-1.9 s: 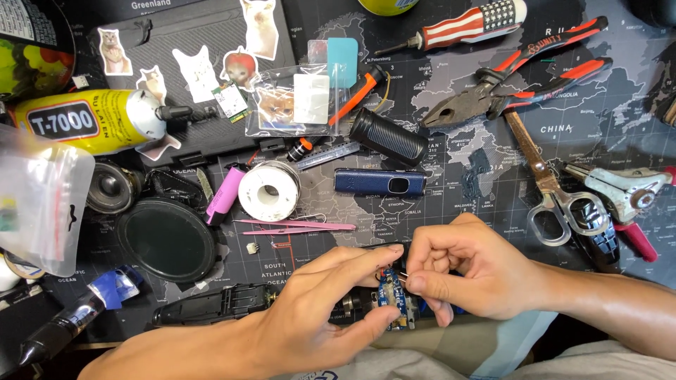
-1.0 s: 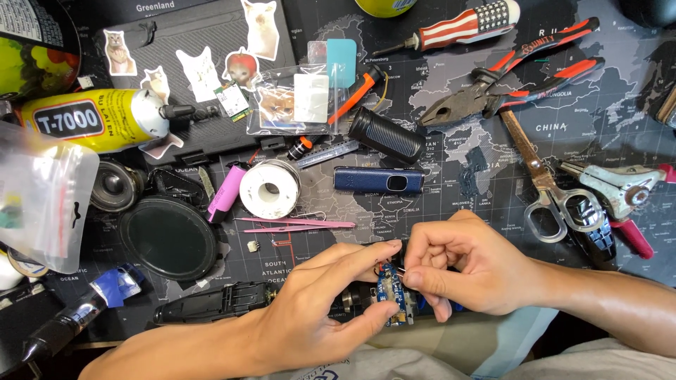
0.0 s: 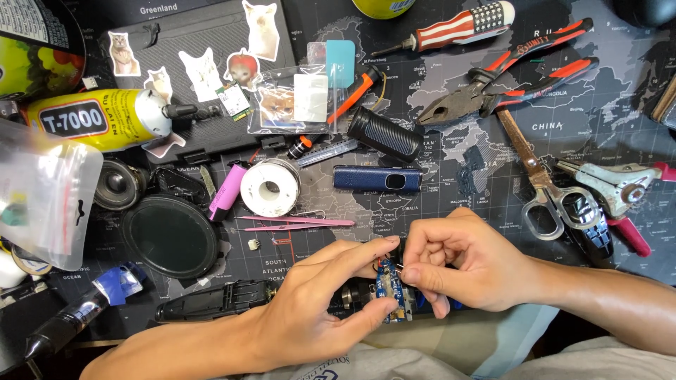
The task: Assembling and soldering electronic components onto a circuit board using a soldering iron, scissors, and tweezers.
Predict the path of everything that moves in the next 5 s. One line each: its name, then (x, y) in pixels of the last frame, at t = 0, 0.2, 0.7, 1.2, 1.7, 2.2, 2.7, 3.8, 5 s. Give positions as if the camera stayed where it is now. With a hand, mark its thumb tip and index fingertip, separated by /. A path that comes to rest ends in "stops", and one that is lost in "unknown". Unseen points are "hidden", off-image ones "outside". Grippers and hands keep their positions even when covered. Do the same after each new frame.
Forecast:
blue circuit board in small black clamp holder: (388, 290) (387, 290) (388, 291) (384, 304) (392, 328) (385, 333) (388, 322) (406, 321) (405, 291)
silver curved tweezers: (399, 267) (399, 268) (401, 267) (439, 264) (477, 260) (514, 257) stops
left hand: (392, 303)/(388, 240) (392, 304)/(388, 240) (392, 304)/(388, 240) (399, 346)/(385, 238) (377, 349)/(419, 266) (361, 345)/(437, 297) (387, 336)/(400, 307) (421, 335)/(429, 334) (420, 315)/(421, 317)
right hand: (402, 274)/(415, 280) (401, 275)/(414, 281) (403, 275)/(418, 281) (515, 273)/(511, 273) (490, 269)/(498, 267) (656, 287)/(656, 286) (615, 307)/(610, 298) (539, 261)/(537, 257) (460, 315)/(457, 299)

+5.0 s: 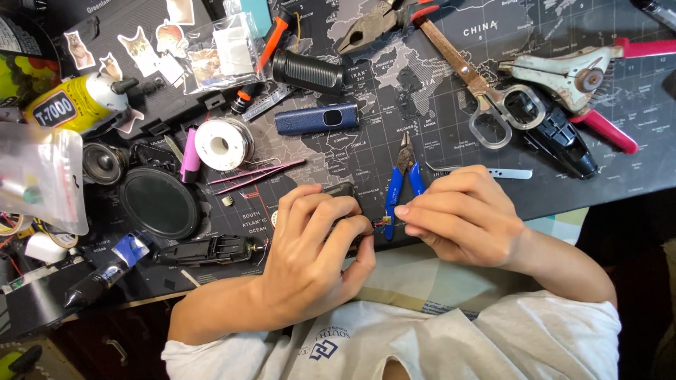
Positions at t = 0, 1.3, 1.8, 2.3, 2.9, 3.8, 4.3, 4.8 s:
blue circuit board in small black clamp holder: (346, 206) (349, 225) (334, 229) (339, 229) (339, 221) (337, 227) stops
left hand: (365, 227)/(363, 226) (346, 247)/(348, 251) (343, 256)/(328, 219) (350, 249)/(329, 224) (340, 241)/(325, 235) (330, 260)/(337, 245) (330, 264)/(344, 240) (335, 258)/(348, 235)
right hand: (407, 223)/(401, 208) (378, 250)/(371, 252) (380, 242)/(384, 231) (373, 235)/(374, 228) (371, 237)/(374, 229) (369, 240)/(370, 229) (367, 241)/(371, 233) (371, 237)/(371, 231)

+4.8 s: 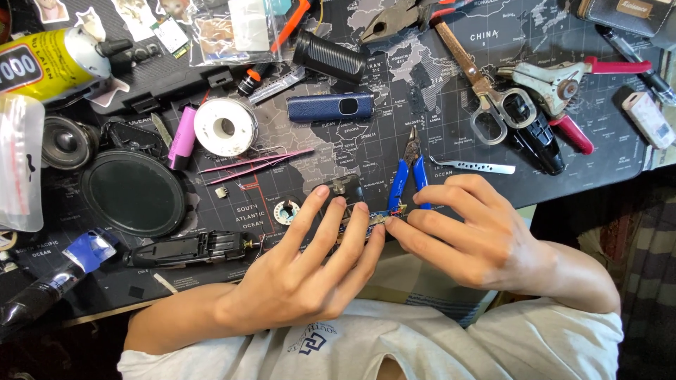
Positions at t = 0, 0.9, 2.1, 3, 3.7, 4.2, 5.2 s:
left hand: (368, 250)/(378, 226) (377, 236)/(383, 219) (363, 244)/(358, 236) (352, 247)/(353, 231) (348, 250)/(351, 234) stops
right hand: (400, 229)/(397, 222) (408, 230)/(406, 226) (399, 228)/(391, 222) (393, 244)/(389, 225) (396, 240)/(388, 223) (393, 238)/(387, 224) (394, 231)/(388, 224)

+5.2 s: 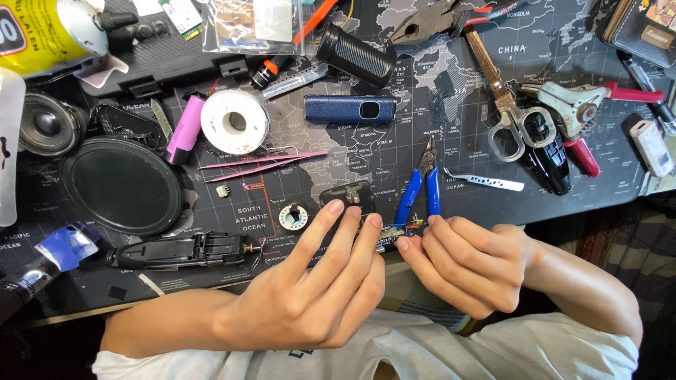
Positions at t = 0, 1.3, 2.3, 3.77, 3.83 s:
blue circuit board in small black clamp holder: (384, 232) (356, 227) (378, 227) (383, 217) (385, 219)
left hand: (375, 273)/(371, 255) (337, 243)/(337, 211) (348, 222)/(385, 186) (382, 232)/(396, 192) (382, 232)/(394, 192)
right hand: (412, 250)/(405, 242) (379, 281)/(386, 258) (400, 236)/(420, 194) (396, 239)/(423, 220) (399, 242)/(429, 214)

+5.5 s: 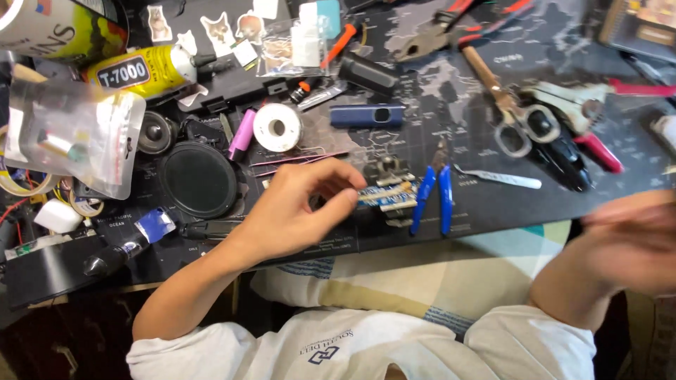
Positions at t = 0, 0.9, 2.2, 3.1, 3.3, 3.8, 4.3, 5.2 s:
black-handled soldering iron: hidden (413, 175) (414, 182) (407, 186) (408, 186) (416, 192) (486, 227) (437, 222)
right hand: (661, 264)/(599, 222) (393, 214)/(408, 193) (401, 219)/(410, 199) (406, 219)/(409, 198) (406, 220)/(411, 198) (419, 228)/(417, 204) (543, 230)/(486, 234) (472, 243)/(468, 234)

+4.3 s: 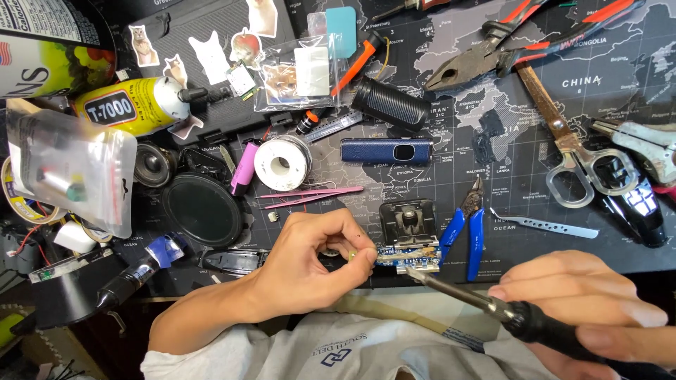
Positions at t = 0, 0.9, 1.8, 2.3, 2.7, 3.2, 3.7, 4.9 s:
black-handled soldering iron: (523, 320) (462, 312) (460, 311) (460, 311) (462, 312) (496, 319) (499, 313) (473, 307)
left hand: (375, 252)/(363, 256) (373, 253)/(362, 256) (374, 253)/(363, 258) (374, 253)/(362, 257) (374, 253)/(363, 257) (376, 252)/(363, 257) (371, 248)/(370, 251) (357, 243)/(357, 265)
right hand: (599, 365)/(522, 315) (503, 357)/(499, 330) (501, 359)/(498, 332) (503, 355)/(500, 329) (505, 356)/(500, 329) outside/(557, 336) (561, 375)/(567, 335) (509, 362)/(513, 330)

